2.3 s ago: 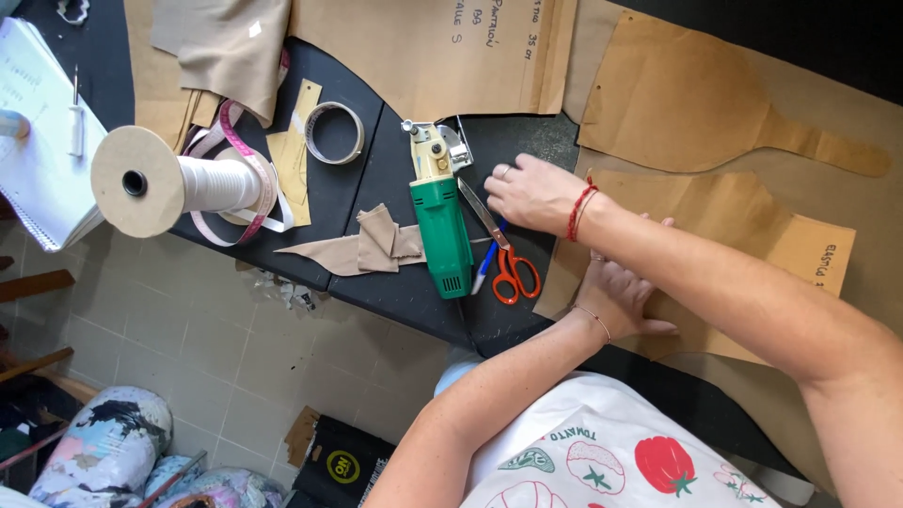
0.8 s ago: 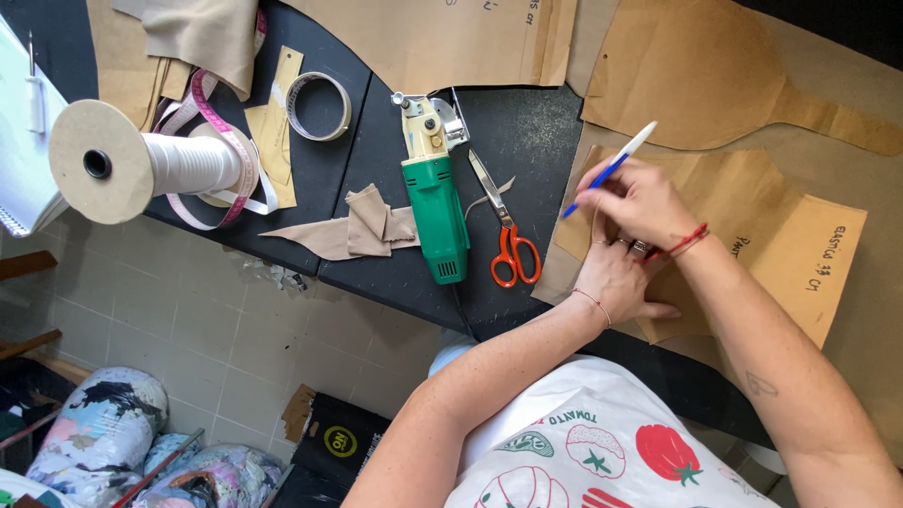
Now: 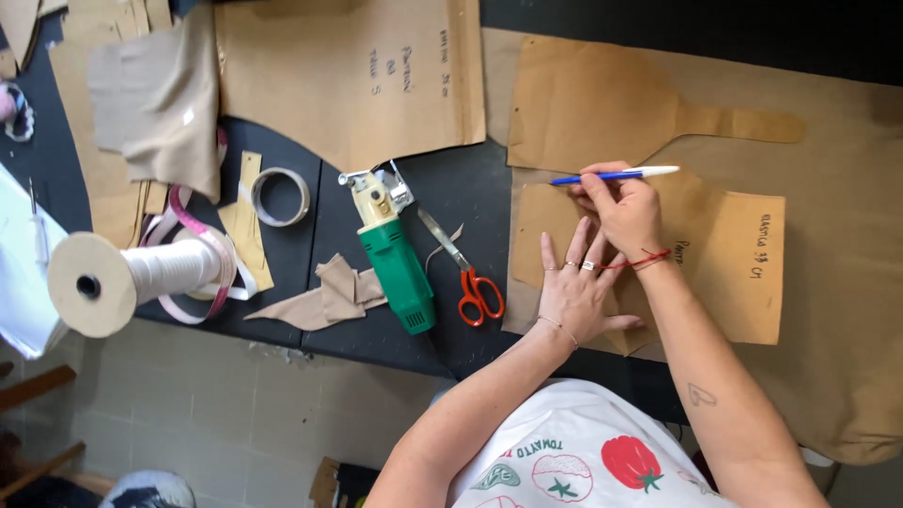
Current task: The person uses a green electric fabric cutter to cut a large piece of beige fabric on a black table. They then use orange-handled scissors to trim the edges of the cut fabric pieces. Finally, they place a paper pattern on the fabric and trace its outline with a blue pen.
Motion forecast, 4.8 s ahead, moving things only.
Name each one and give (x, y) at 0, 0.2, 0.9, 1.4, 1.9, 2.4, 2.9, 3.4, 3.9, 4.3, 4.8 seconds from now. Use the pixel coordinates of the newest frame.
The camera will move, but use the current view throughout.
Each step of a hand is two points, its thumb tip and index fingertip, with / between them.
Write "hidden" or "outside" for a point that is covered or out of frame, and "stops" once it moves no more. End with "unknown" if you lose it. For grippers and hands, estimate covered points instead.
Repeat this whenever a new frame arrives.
blue pen with white cap: (614, 175) (725, 163) (801, 202) (852, 260) (826, 396) (783, 391) (729, 400) (593, 307) (681, 376) (723, 272) (546, 152)
brown paper trouser pattern marked Talle S: (360, 73) (360, 73) (360, 73) (360, 73) (360, 73) (360, 73) (360, 73) (360, 73) (360, 73) (360, 73) (315, 67)
left hand: (637, 322)/(629, 249) (640, 324)/(642, 242) (680, 288)/(710, 220) (739, 296)/(761, 251) (733, 318)/(756, 265) (692, 317)/(742, 323) (679, 315)/(713, 310) (554, 273)/(569, 275) (540, 270)/(559, 271) (528, 177)/(545, 169) (409, 113)/(425, 92)
right hand: (589, 176)/(586, 173) (690, 157)/(689, 158) (774, 190)/(770, 188) (847, 238)/(847, 231) (824, 368)/(826, 365) (781, 378)/(794, 375) (709, 385)/(714, 384) (574, 308)/(570, 296) (646, 366)/(642, 356) (689, 265)/(687, 242) (536, 179)/(539, 151)

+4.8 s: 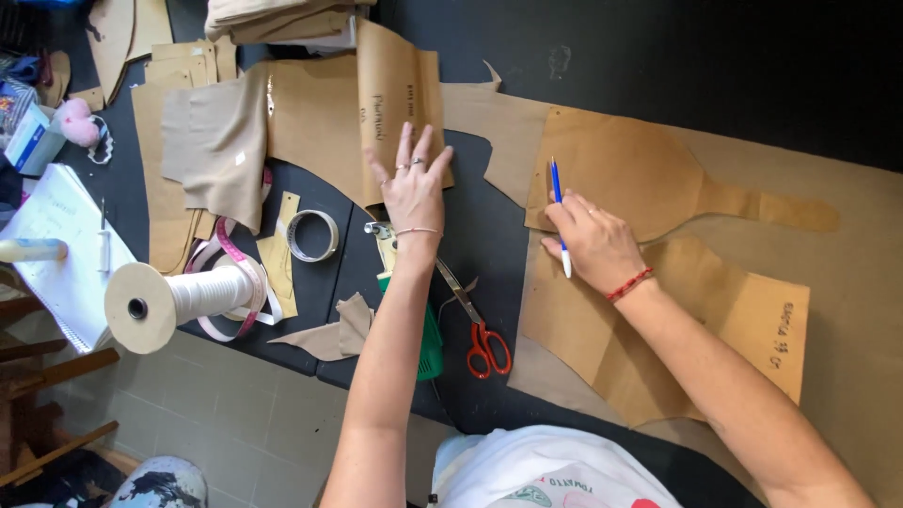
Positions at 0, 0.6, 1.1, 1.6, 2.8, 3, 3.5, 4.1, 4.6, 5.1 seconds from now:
blue pen with white cap: (560, 216) (878, 277) (776, 263) hidden (844, 184) (833, 192) (818, 194) (820, 186) (757, 205) (716, 214)
paddle-shaped brown paper pattern: (646, 179) (749, 125) (677, 175) hidden (647, 172) (650, 176) (648, 182) (642, 182) (650, 173) (646, 175)
brown paper trouser pattern marked Talle S: (353, 120) (369, 127) (380, 129) (370, 130) stops
left hand: (432, 170)/(449, 152) (513, 173)/(494, 169) (491, 178)/(486, 156) (484, 172)/(503, 138) (541, 169)/(557, 135) (538, 170)/(557, 141) (551, 154)/(538, 145) (547, 154)/(537, 147) (645, 232)/(652, 207) (642, 249)/(645, 204)
right hand: (549, 240)/(553, 215) (809, 208)/(842, 213) (748, 246)/(770, 244) unknown

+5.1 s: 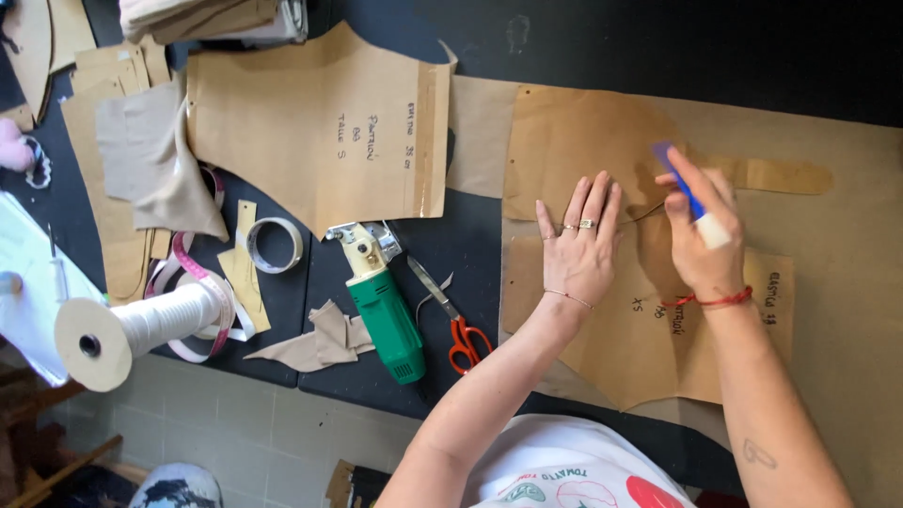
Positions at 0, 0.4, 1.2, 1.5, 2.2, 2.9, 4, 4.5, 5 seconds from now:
blue pen with white cap: (691, 196) (533, 130) (637, 116) (562, 212) (748, 166) outside (887, 95) (739, 99) (641, 27)
left hand: (619, 232)/(618, 186) (606, 234)/(613, 205) (545, 190)/(550, 183) (529, 196)/(546, 186) (598, 185)/(615, 179) (719, 170)/(750, 175) (724, 229)/(794, 187) (734, 235)/(765, 207) (753, 239)/(774, 207)
right hand: (665, 193)/(663, 157) (516, 163)/(514, 153) (594, 126)/(602, 122) (545, 217)/(539, 211) (711, 186)/(705, 183) (877, 181)/(874, 176) (865, 128)/(873, 140) (736, 126)/(745, 129) (643, 55)/(655, 54)

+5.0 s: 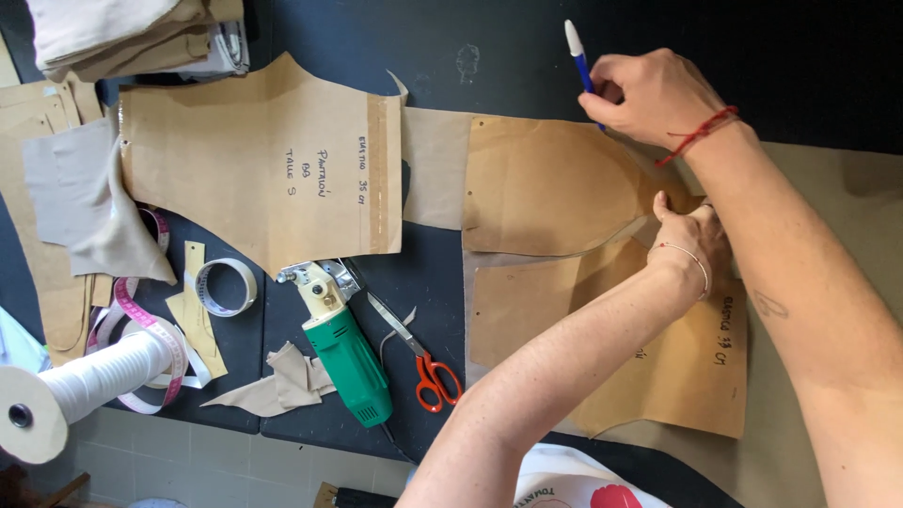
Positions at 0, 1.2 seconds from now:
blue pen with white cap: (583, 73) (862, 404)
paddle-shaped brown paper pattern: (576, 188) (628, 439)
brown paper trouser pattern marked XS: (624, 346) (663, 385)
left hand: (708, 267)/(726, 233) outside
right hand: (588, 97)/(600, 95) (730, 418)/(722, 404)

